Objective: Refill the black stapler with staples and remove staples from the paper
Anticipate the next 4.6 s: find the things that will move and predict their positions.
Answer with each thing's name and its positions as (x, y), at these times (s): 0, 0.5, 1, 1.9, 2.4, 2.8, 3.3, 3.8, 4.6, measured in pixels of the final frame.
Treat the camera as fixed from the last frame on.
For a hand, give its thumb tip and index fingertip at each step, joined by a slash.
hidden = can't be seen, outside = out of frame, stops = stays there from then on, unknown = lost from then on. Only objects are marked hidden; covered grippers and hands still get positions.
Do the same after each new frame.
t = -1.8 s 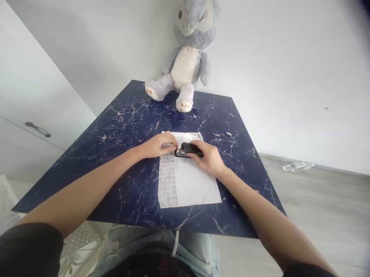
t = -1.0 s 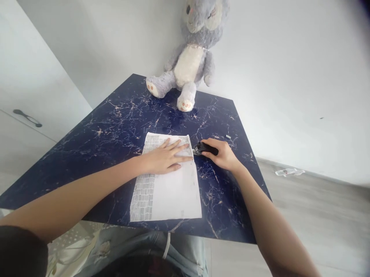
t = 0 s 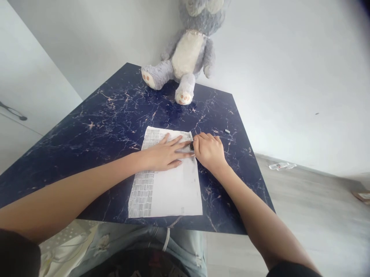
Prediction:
black stapler with orange button: (193, 146) (202, 145) (173, 145) (223, 164) (148, 140) (136, 141) (190, 156) (193, 156) (183, 147)
white printed paper: (166, 174) (166, 174) (166, 173) (210, 179) (129, 161) (117, 162) (174, 174) (178, 173) (176, 170)
left hand: (181, 162)/(194, 155) (181, 162)/(194, 154) (156, 113)/(144, 128) (68, 78)/(80, 100) outside/(29, 94) (10, 69)/(44, 95) (91, 79)/(91, 102) (170, 130)/(174, 131) (167, 125)/(173, 124)
right hand: (196, 137)/(195, 144) (201, 149)/(203, 143) (176, 150)/(180, 147) (211, 134)/(212, 125) (143, 113)/(145, 103) (124, 130)/(112, 121) (176, 144)/(168, 132) (188, 157)/(194, 149) (198, 147)/(186, 139)

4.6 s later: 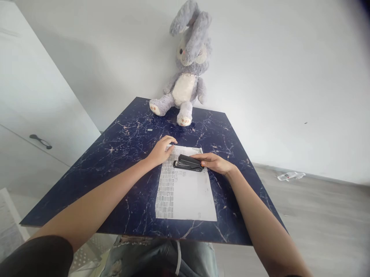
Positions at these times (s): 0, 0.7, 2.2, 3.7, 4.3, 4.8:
small silver staple strip: (150, 129) (150, 129) (150, 129) (153, 135) (170, 143) hidden
left hand: (174, 146)/(178, 144) (165, 132)/(173, 135) (184, 157)/(183, 149) (151, 136)/(153, 135) (168, 142)/(170, 144) (171, 154)/(173, 155)
right hand: (201, 163)/(190, 156) (188, 166)/(183, 156) (184, 163)/(180, 159) (223, 146)/(220, 145) (208, 143)/(205, 141) (187, 160)/(186, 152)

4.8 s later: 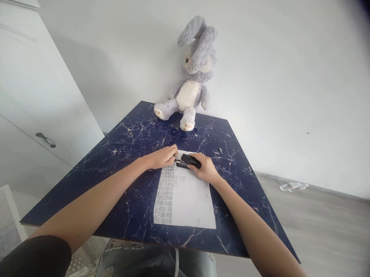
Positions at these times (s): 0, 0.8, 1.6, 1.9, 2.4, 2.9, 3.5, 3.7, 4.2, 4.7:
small silver staple strip: hidden hidden hidden hidden hidden (169, 135) (174, 139) (173, 142) hidden hidden
left hand: (174, 157)/(175, 158) (174, 161)/(175, 160) (175, 161)/(176, 160) (176, 160)/(177, 160) (177, 157)/(179, 156) (168, 137)/(169, 134) (171, 139)/(172, 138) (174, 143)/(176, 141) (183, 161)/(182, 158) (182, 162)/(181, 159)

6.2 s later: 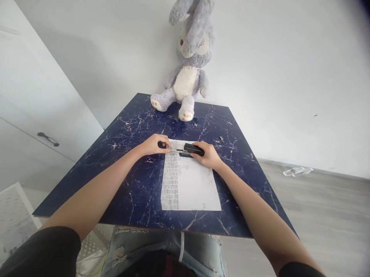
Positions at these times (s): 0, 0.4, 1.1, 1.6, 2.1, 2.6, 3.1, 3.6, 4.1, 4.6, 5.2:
black stapler with orange button: (193, 150) (192, 150) (192, 150) (192, 149) (191, 149) (211, 144) (205, 148) (203, 151) (200, 152) (199, 152) (197, 153)
white printed paper: (190, 175) (190, 175) (190, 175) (190, 175) (190, 175) (181, 178) (181, 179) (179, 180) stops
left hand: (171, 152)/(172, 149) (172, 151)/(171, 150) (178, 152)/(178, 151) (182, 151)/(182, 152) (182, 149)/(186, 143) (180, 151)/(186, 148) (182, 161)/(198, 157) (181, 162)/(199, 159) (189, 172)/(199, 164) stops
right hand: (192, 154)/(191, 147) (192, 153)/(191, 147) (191, 153)/(191, 146) (191, 153)/(189, 146) (188, 152)/(189, 144) (209, 146)/(208, 139) (201, 151)/(199, 144) (197, 154)/(195, 148) (207, 138)/(201, 134) (200, 141)/(195, 140) (196, 145)/(196, 151)

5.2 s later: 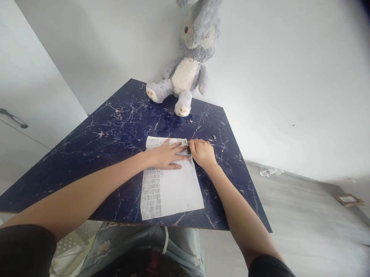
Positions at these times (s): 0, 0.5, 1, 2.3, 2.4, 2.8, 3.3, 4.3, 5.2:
black stapler with orange button: (191, 149) (190, 149) (190, 149) (196, 148) (197, 148) (193, 148) (203, 145) (227, 166) (227, 166)
left hand: (181, 168)/(191, 160) (181, 168)/(191, 159) (181, 169)/(190, 160) (180, 167)/(185, 162) (180, 167)/(185, 162) (181, 168)/(190, 159) (182, 152)/(186, 150) (166, 127)/(151, 135) (135, 107)/(127, 119)
right hand: (191, 141)/(190, 148) (191, 141)/(190, 148) (190, 143)/(189, 146) (184, 148)/(186, 148) (184, 148)/(186, 149) (189, 144)/(192, 147) (202, 141)/(202, 146) (230, 142)/(225, 139) (194, 134)/(203, 126)

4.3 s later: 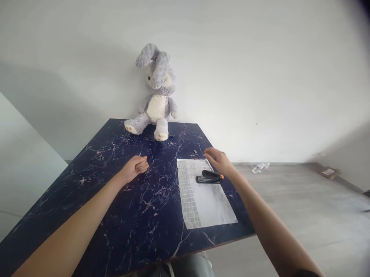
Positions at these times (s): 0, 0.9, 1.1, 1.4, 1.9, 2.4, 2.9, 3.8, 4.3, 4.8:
black stapler with orange button: (210, 177) (210, 177) (186, 178) (162, 180) (129, 182) (139, 180) (167, 175) (170, 171) (174, 167) (171, 169)
white printed paper: (203, 192) (203, 192) (179, 196) (151, 201) (117, 205) (117, 205) (117, 205) (159, 196) (159, 194) (161, 193)
left hand: (147, 157)/(135, 168) (116, 147)/(109, 159) (106, 145)/(103, 158) (98, 145)/(95, 159) (73, 146)/(78, 162) (86, 144)/(89, 161) (112, 147)/(104, 162) (151, 158)/(153, 162) (164, 180)/(162, 166) (165, 184)/(163, 167)
right hand: (205, 156)/(202, 154) (177, 155)/(183, 145) (176, 158)/(181, 149) (150, 159)/(153, 150) (124, 152)/(125, 147) (144, 186)/(137, 181) (169, 180)/(165, 174) (173, 173)/(171, 167) (174, 169)/(173, 164) (171, 170)/(171, 166)

